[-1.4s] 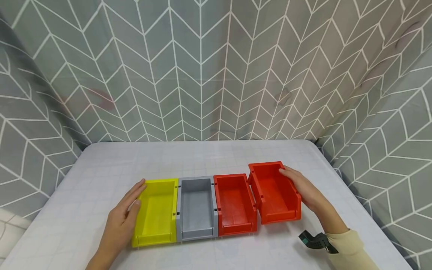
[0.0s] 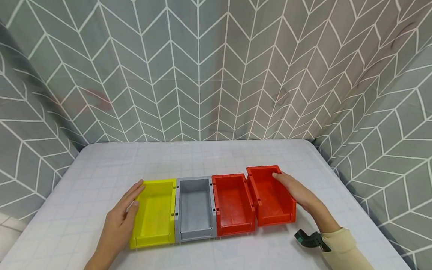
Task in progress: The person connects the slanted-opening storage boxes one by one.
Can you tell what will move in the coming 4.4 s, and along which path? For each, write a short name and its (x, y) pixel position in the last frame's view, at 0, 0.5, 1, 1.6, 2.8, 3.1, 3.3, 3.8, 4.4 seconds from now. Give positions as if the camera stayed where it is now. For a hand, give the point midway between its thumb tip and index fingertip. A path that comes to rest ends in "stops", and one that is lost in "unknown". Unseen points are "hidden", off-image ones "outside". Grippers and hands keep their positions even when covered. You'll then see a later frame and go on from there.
right hand: (274, 176) (275, 175) (275, 176) (254, 183) (248, 191) stops

